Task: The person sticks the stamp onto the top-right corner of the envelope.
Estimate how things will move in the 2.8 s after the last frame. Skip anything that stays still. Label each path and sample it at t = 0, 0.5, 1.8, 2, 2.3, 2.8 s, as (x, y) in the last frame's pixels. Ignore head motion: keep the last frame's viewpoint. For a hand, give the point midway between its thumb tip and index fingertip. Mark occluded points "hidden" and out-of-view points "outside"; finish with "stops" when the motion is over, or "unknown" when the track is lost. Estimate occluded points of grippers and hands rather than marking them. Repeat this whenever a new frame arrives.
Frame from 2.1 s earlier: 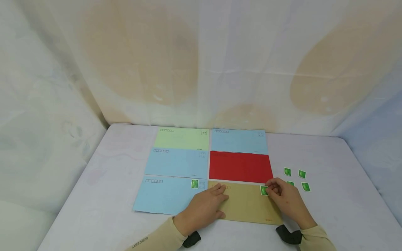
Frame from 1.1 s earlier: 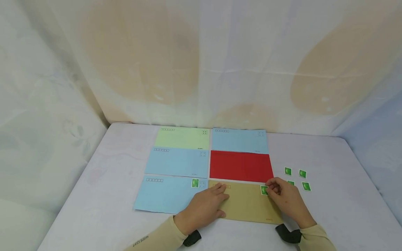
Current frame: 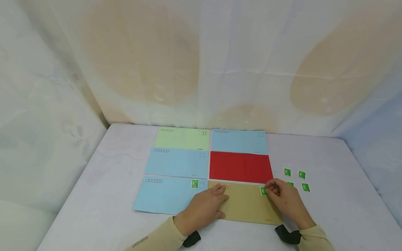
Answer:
right hand: (270, 190) (270, 190) (270, 190) (271, 188) (273, 185) (278, 181)

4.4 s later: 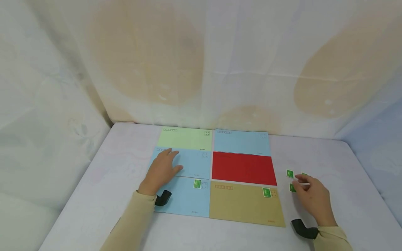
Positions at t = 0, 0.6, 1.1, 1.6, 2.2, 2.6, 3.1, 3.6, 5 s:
green postage stamp: (293, 188) (293, 188) (293, 188) (293, 187) (293, 188) (294, 188) (293, 186) (290, 183) (273, 175)
right hand: (299, 180) (299, 183) (298, 185) (298, 186) (299, 188) (302, 186) (302, 183) (298, 182) (280, 173)

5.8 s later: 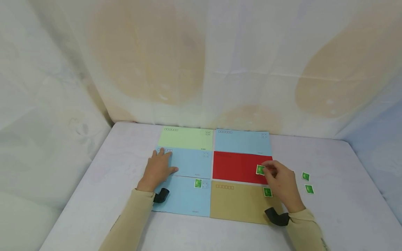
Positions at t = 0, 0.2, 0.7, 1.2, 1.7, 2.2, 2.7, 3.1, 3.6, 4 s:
green postage stamp: (261, 170) (258, 169) (251, 167) (243, 165) (235, 163) (226, 161) (218, 158) (212, 156) (206, 153) (202, 152)
right hand: (267, 168) (263, 167) (256, 165) (248, 163) (239, 161) (230, 159) (221, 155) (216, 153) (211, 150) (207, 149)

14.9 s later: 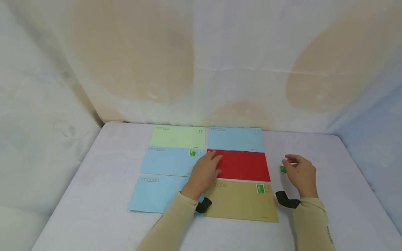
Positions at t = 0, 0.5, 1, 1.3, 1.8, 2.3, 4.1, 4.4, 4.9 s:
green postage stamp: (283, 169) (283, 169) (284, 168) (284, 168) (284, 167) (284, 168) (274, 162) (272, 161) (268, 158)
right hand: (289, 159) (288, 164) (288, 167) (289, 168) (289, 169) (291, 169) (282, 159) (279, 158) (275, 155)

